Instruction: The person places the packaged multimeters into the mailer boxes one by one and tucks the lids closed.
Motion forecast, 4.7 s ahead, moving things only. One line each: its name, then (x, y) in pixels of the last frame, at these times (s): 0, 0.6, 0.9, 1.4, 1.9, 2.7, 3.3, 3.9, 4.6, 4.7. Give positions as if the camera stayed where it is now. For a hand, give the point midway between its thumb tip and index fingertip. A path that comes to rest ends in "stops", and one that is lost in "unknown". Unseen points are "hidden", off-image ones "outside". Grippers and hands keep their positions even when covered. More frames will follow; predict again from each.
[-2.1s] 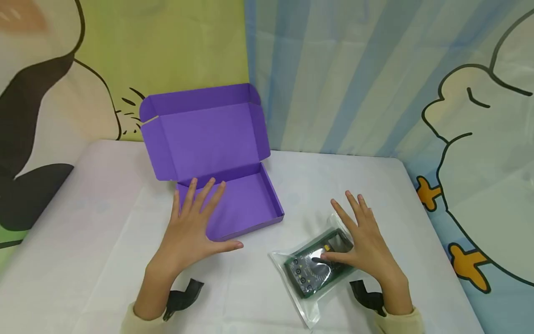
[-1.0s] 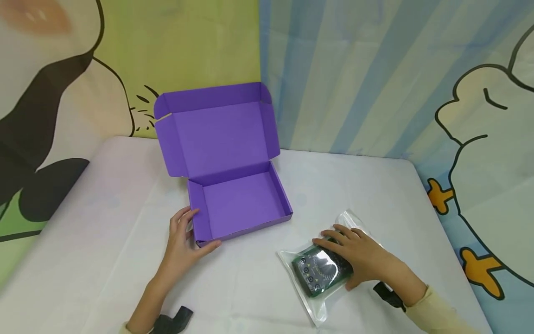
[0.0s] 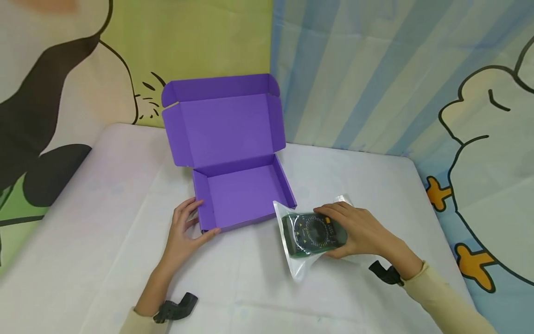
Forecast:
multimeter in plastic bag: (317, 233) (298, 219) (285, 212) (263, 208) (249, 202) (240, 196) stops
right hand: (320, 234) (302, 220) (289, 214) (268, 208) (254, 205) (243, 195) stops

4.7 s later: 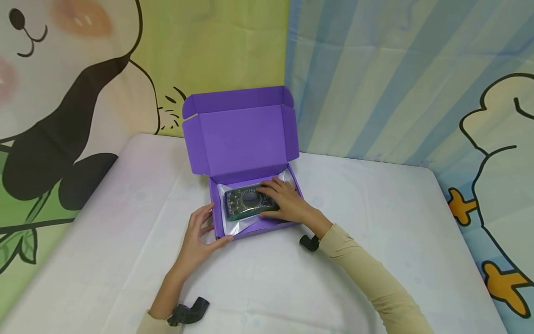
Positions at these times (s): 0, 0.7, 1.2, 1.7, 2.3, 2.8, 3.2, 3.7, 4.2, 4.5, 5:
purple mailer box: (247, 168) (247, 168) (247, 169) (246, 169) (249, 171) (250, 172) (249, 175) (250, 177) (251, 183) (252, 185) (254, 190)
left hand: (219, 221) (207, 194) (205, 179) (202, 177) (212, 181) (214, 185) (215, 189) (214, 191) stops
right hand: (256, 203) (269, 185) (281, 170) (295, 155) (299, 157) (297, 160) (295, 168) (295, 171) (297, 175) (297, 177) (298, 179)

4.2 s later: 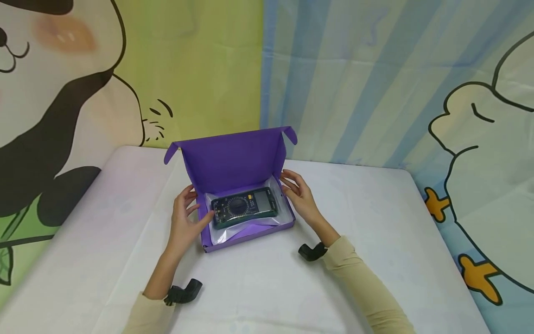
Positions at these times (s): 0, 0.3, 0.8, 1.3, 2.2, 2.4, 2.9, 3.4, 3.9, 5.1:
purple mailer box: (238, 189) (239, 192) (241, 196) (242, 202) (243, 202) (243, 204) (243, 207) stops
left hand: (200, 199) (199, 201) (199, 202) (200, 207) (180, 188) (179, 190) (179, 190) (180, 198) (182, 208) (187, 230)
right hand: (282, 179) (282, 181) (284, 183) (284, 189) (302, 164) (298, 168) (298, 168) (299, 175) (300, 184) (301, 203)

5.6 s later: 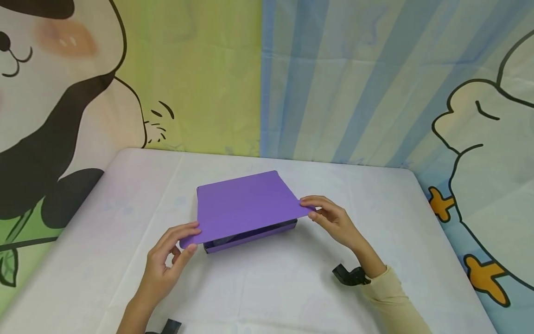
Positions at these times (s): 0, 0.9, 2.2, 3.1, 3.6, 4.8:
left hand: (194, 240) (198, 253) (204, 265) (207, 269) (211, 267) (211, 265)
right hand: (305, 211) (304, 222) (303, 232) (299, 230) (298, 233) (298, 238)

